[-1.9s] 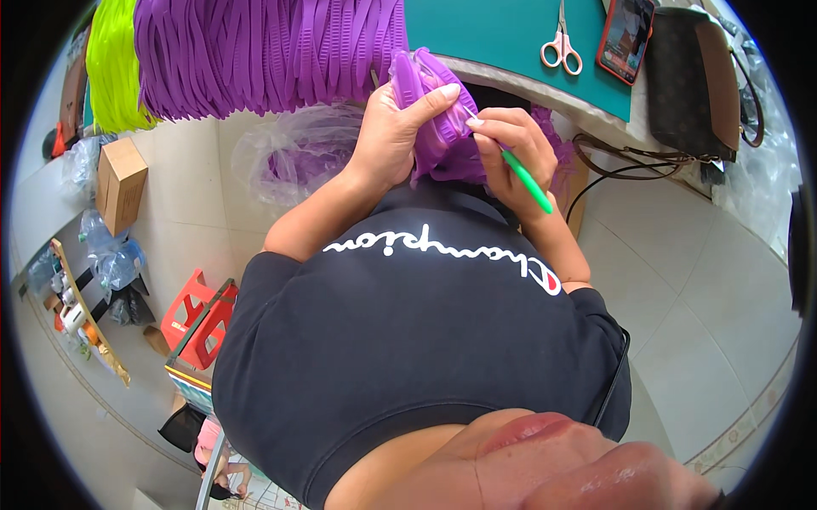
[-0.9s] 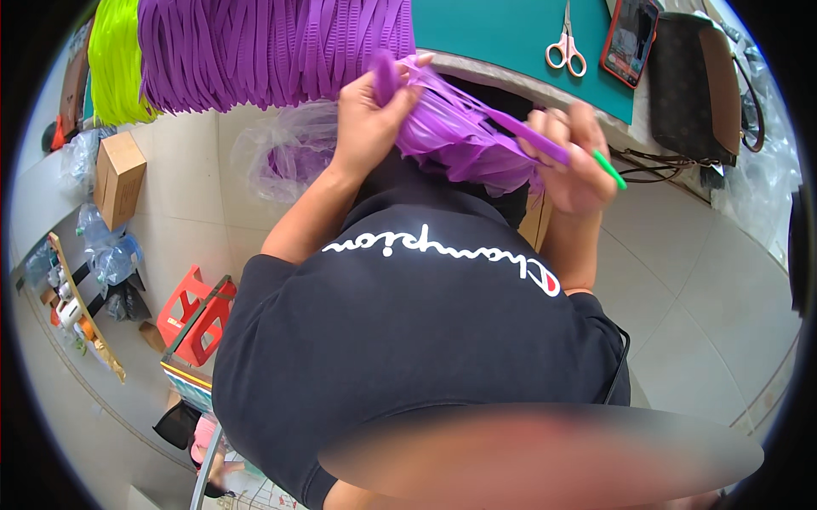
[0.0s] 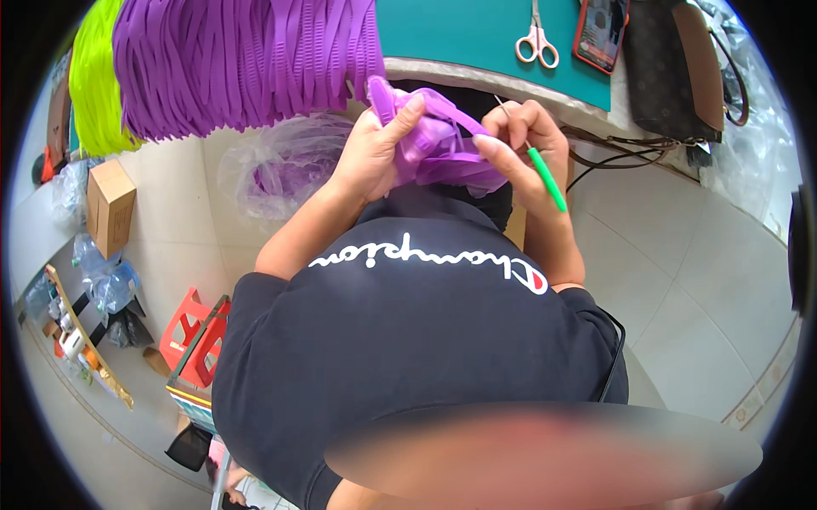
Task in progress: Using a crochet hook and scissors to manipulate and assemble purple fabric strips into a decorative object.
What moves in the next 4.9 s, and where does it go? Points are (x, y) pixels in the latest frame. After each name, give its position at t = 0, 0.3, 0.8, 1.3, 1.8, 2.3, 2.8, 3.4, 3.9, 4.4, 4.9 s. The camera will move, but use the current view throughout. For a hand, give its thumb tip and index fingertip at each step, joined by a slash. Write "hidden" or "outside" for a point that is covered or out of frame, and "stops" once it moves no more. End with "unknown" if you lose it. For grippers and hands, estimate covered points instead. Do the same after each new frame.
purple rubber strap bundle: (434, 138) (425, 126) (424, 142) (423, 142) (418, 133) (418, 132) (421, 134) (421, 135) (423, 138) stops
green-handled crochet hook: (540, 166) (502, 178) (545, 57) (565, 120) (546, 157) (515, 158) (516, 157) (530, 157) (528, 159) (533, 163) (540, 164)
pink-handled scissors: (536, 36) (536, 36) (536, 36) (513, 108) (487, 154) (474, 148) (473, 148) (481, 155) (484, 160) (486, 167) (490, 173)
left hand: (418, 96)/(433, 107) (428, 100)/(443, 99) (447, 121)/(450, 118) (446, 121)/(443, 119) (444, 115)/(434, 99) (454, 131)/(448, 116) (455, 137)/(452, 121) (452, 143)/(446, 115) (455, 153)/(449, 121) (454, 165)/(452, 129) (451, 176)/(453, 143)
right hand: (482, 144)/(517, 141) (452, 150)/(488, 151) (551, 54)/(555, 39) (517, 120)/(502, 109) (521, 171)/(481, 167) (489, 176)/(464, 146) (487, 173)/(464, 142) (501, 179)/(473, 155) (505, 188)/(474, 159) (506, 193)/(482, 166) (512, 201)/(490, 176)

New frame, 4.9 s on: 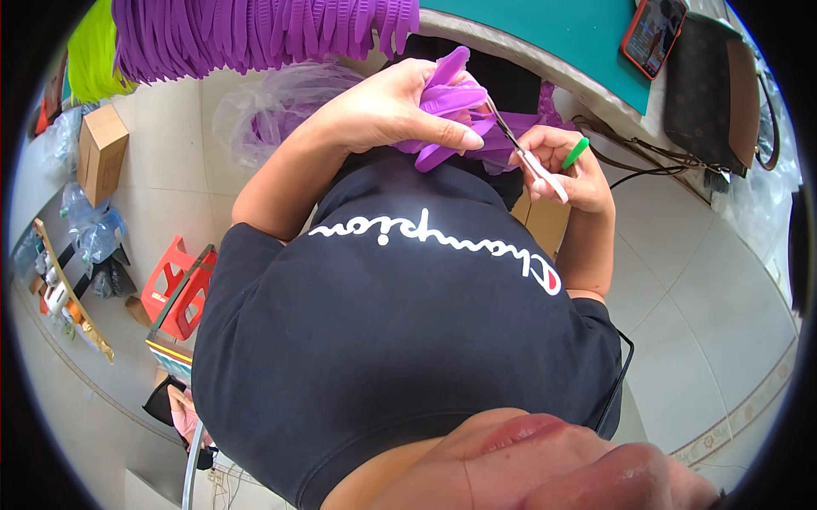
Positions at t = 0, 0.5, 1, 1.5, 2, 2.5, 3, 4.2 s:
purple rubber strap bundle: (452, 108) (452, 105) (453, 105) (452, 105) (452, 105) (449, 99) (448, 103) (433, 94)
green-handled crochet hook: (573, 154) (571, 152) (567, 153) (569, 152) (570, 147) (565, 150) (564, 147) (621, 73)
pink-handled scissors: (526, 156) (527, 152) (524, 150) (523, 149) (531, 147) (523, 146) (520, 145) (572, 53)
left hand: (482, 151)/(486, 114) (487, 147)/(487, 110) (486, 141)/(487, 110) (484, 142)/(483, 112) (481, 142)/(487, 109) (481, 136)/(481, 103) (480, 140)/(479, 109) (455, 71)/(442, 64)
right hand: (538, 188)/(516, 155) (548, 185)/(515, 156) (541, 184)/(509, 152) (535, 182)/(510, 153) (556, 181)/(511, 150) (547, 189)/(504, 152) (542, 184)/(504, 149) (564, 64)/(568, 35)

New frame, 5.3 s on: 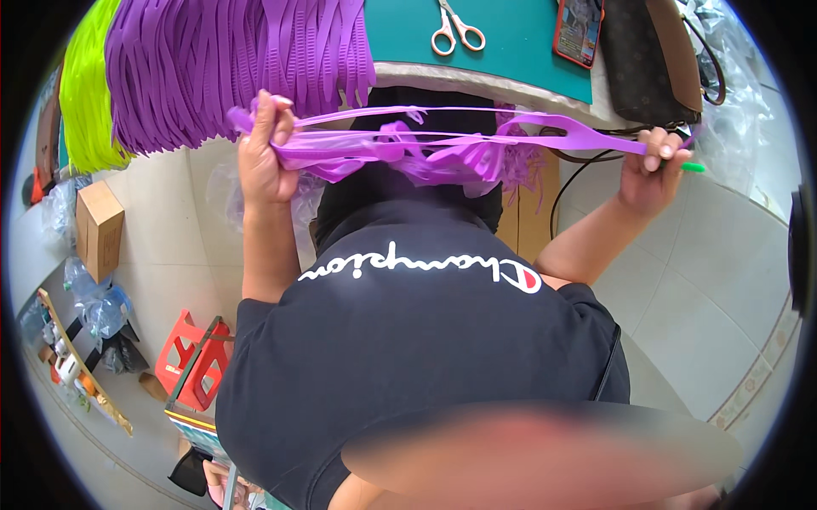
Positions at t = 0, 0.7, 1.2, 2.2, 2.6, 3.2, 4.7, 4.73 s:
purple rubber strap bundle: (428, 147) (469, 145) (456, 141) (467, 157) (443, 134) (438, 123) (499, 100) (501, 99)
green-handled crochet hook: (689, 167) (644, 180) (602, 196) (575, 20) (553, 61) (525, 95) (594, 38) (595, 38)
left hand: (259, 97)/(283, 105) (478, 168)/(470, 148) (428, 145)/(422, 142) (438, 162)/(465, 155) (442, 140)/(444, 136) (413, 101)/(420, 101) (503, 92)/(481, 55) (503, 89)/(483, 55)
right hand: (688, 156)/(664, 156) (633, 188)/(590, 195) (580, 215)/(558, 206) (547, 6)/(513, 14) (528, 46)/(507, 50) (492, 88)/(484, 91) (578, 31)/(570, 59) (577, 31)/(569, 59)

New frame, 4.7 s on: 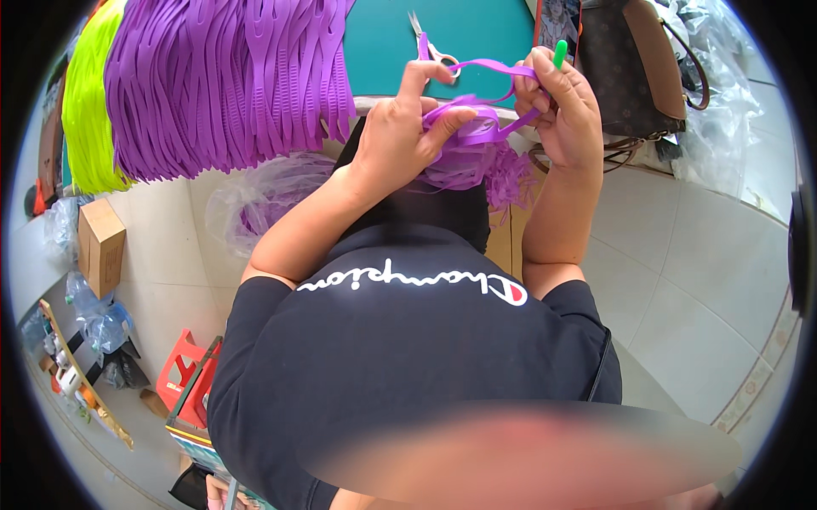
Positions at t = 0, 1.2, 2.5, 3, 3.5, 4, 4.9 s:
purple rubber strap bundle: (470, 127) (445, 150) (471, 193) (478, 191) (518, 187) (474, 166) (444, 151)
green-handled crochet hook: (559, 56) (586, 99) (779, 247) hidden hidden hidden (500, 137)
left hand: (472, 117)/(452, 85) (417, 133)/(420, 126) (258, 178)/(261, 182) (282, 179)/(284, 182) (513, 207)/(507, 174) (483, 159)/(495, 150) (436, 137)/(447, 138)
right hand: (541, 51)/(534, 82) (564, 99)/(563, 76) (782, 225)/(781, 230) unknown

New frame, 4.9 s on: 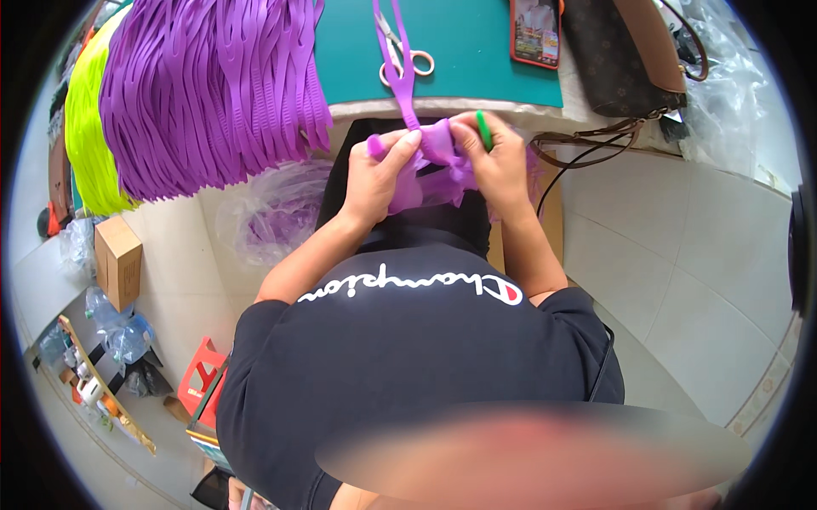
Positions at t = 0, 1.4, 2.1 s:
green-handled crochet hook: (485, 131) (508, 168) (496, 171)
left hand: (416, 137)/(430, 137) (436, 160)/(438, 153) (433, 160)/(427, 147)
right hand: (458, 126)/(461, 123) (479, 161)/(477, 154) (463, 162)/(465, 157)

